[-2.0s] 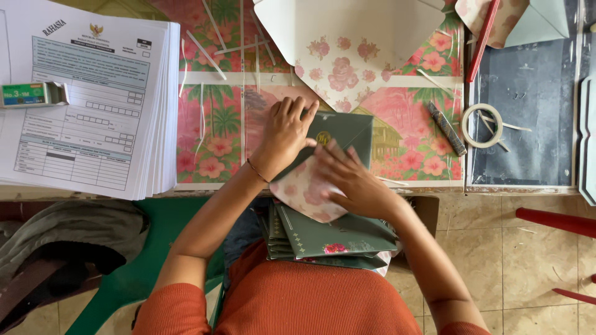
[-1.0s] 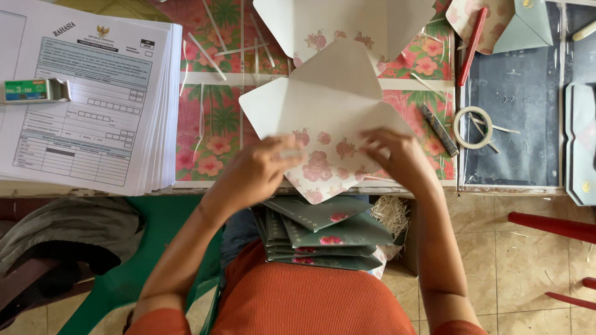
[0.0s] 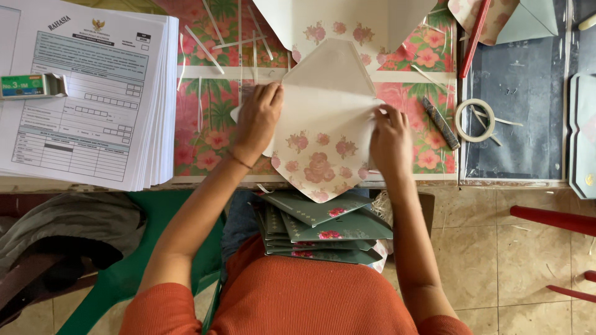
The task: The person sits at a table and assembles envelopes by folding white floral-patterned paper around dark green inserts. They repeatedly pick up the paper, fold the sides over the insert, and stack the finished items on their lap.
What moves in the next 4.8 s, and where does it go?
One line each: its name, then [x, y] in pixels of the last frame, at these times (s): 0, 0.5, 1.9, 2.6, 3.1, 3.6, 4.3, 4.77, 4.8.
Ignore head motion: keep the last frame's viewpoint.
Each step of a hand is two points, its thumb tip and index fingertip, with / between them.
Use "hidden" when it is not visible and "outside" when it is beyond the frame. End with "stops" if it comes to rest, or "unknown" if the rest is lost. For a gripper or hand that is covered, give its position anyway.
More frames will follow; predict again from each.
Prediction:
dark green envelope with floral lining: [324, 123] [327, 124] [325, 125] [324, 122] [323, 127] [321, 134] [321, 126] [323, 228] [324, 225]
dark green envelope with floral lining: [341, 19] [341, 19] [341, 19] [341, 19] [341, 19] [341, 19] [341, 19] [340, 35] [338, 35]
left hand: [283, 107]/[281, 91] [288, 135]/[287, 113] [294, 152]/[297, 111] [291, 130]/[281, 98] [290, 122]/[287, 72] [301, 124]/[319, 101] [286, 134]/[283, 109] [270, 206]/[298, 210] [267, 203]/[294, 208]
right hand: [383, 132]/[381, 112] [367, 142]/[369, 120] [360, 168]/[360, 117] [358, 129]/[380, 103] [359, 131]/[364, 96] [354, 135]/[337, 117] [401, 101]/[384, 103] [350, 88]/[344, 83] [349, 93]/[344, 89]

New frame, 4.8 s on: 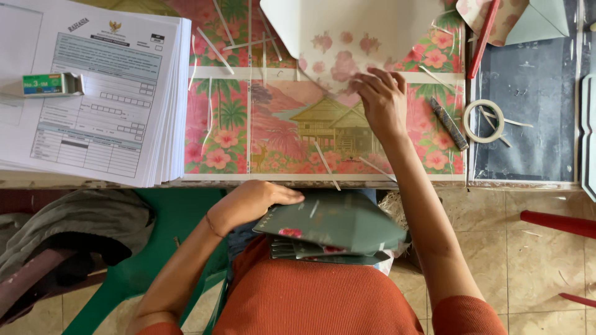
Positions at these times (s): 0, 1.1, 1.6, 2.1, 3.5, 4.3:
dark green envelope with floral lining: [331, 223] [326, 206] stops
dark green envelope with floral lining: [347, 33] [329, 121] [331, 118] [329, 119] [328, 119] [323, 133]
left hand: [274, 200]/[301, 206] [288, 97]/[286, 87] [256, 102]/[250, 83] [296, 132]/[299, 107] [296, 131]/[286, 99] [298, 124]/[319, 97]
right hand: [357, 92]/[352, 87] [379, 112]/[383, 98] [438, 141]/[419, 126] [358, 137]/[368, 115] [362, 128]/[382, 101] [358, 141]/[349, 123]

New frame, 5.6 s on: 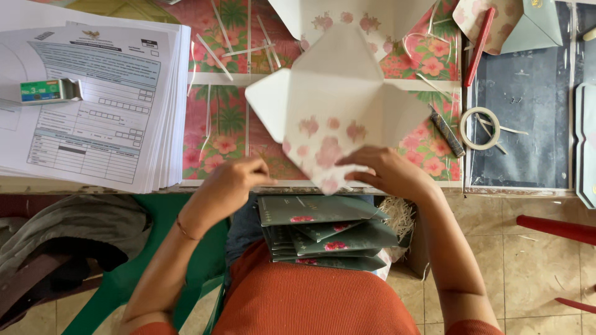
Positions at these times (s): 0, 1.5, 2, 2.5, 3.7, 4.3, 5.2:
dark green envelope with floral lining: [333, 110] [323, 137] stops
left hand: [255, 185]/[272, 191] [285, 112]/[278, 103] [283, 117]/[276, 104] [283, 114]/[274, 104] [281, 109]/[276, 102] [283, 109]/[282, 99] [281, 109]/[276, 104]
right hand: [349, 172]/[344, 163] [374, 124]/[377, 114] stops

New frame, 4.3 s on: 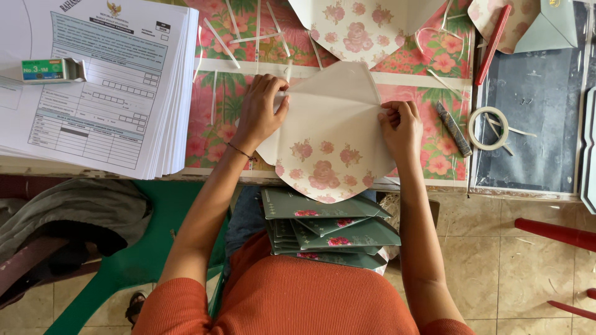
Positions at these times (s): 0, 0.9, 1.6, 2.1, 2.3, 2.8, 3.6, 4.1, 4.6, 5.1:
dark green envelope with floral lining: [329, 129] [328, 129] [328, 129] [329, 128] [330, 128] [331, 128] [331, 128] [330, 128] [331, 127] [299, 106]
left hand: [292, 100]/[291, 90] [290, 101]/[285, 94] [290, 100]/[286, 95] [290, 99]/[286, 97] [291, 100]/[287, 98] [289, 99]/[286, 93] [295, 103]/[287, 101] [294, 101]/[286, 98] [263, 123]/[249, 96] [266, 115]/[219, 80]
right hand: [383, 119]/[386, 111] [383, 119]/[387, 111] [383, 119]/[387, 111] [384, 119]/[387, 110] [383, 119]/[385, 110] [384, 122]/[386, 115] [386, 123]/[384, 113] [385, 123]/[384, 112] [418, 146]/[411, 134] [374, 144]/[377, 130]

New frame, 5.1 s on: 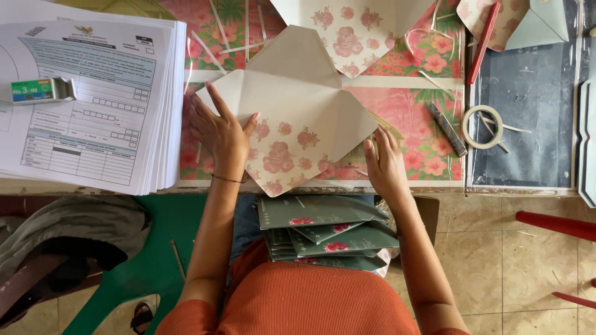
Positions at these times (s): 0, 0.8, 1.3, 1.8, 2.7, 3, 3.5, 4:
dark green envelope with floral lining: [289, 112] [322, 124] [325, 120] [323, 118] [323, 124] [321, 130] [322, 132] [342, 129]
left hand: [256, 122]/[207, 90] [291, 131]/[292, 108] [286, 150]/[297, 105] [290, 137]/[296, 105] [292, 120]/[292, 66] [291, 121]/[320, 93] [317, 123]/[323, 93] [302, 137]/[297, 120]
right hand: [366, 147]/[369, 132] [352, 142]/[361, 115] [363, 162]/[363, 111] [359, 150]/[364, 111] [358, 134]/[369, 89] [351, 130]/[345, 111] [329, 141]/[335, 107] [404, 79]/[398, 68]

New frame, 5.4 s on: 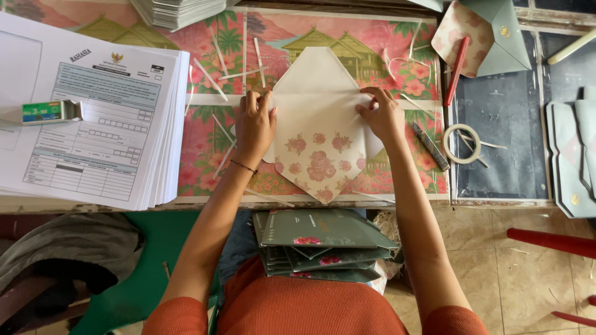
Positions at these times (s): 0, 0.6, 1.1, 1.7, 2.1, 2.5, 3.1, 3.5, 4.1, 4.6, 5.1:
dark green envelope with floral lining: [319, 126] [317, 146] [321, 159] [317, 157] [315, 155] [314, 157] [313, 156] [318, 145] [317, 146] [314, 142] [319, 150]
left hand: [278, 113]/[272, 93] [282, 113]/[278, 108] [273, 139]/[277, 137] [273, 136]/[272, 132] [269, 143]/[270, 134] [272, 137]/[273, 130] [247, 158]/[235, 132] [284, 161]/[287, 142] [282, 177]/[288, 144] [282, 166]/[287, 141] [282, 156]/[276, 134]
right hand: [353, 109]/[359, 90] [358, 138]/[363, 124] [363, 142]/[367, 138] [362, 142]/[367, 138] [365, 144]/[365, 140] [364, 147]/[364, 142] [383, 172]/[405, 165] [349, 168]/[352, 157] [349, 184]/[353, 144] [350, 180]/[353, 144] [348, 161]/[356, 115]

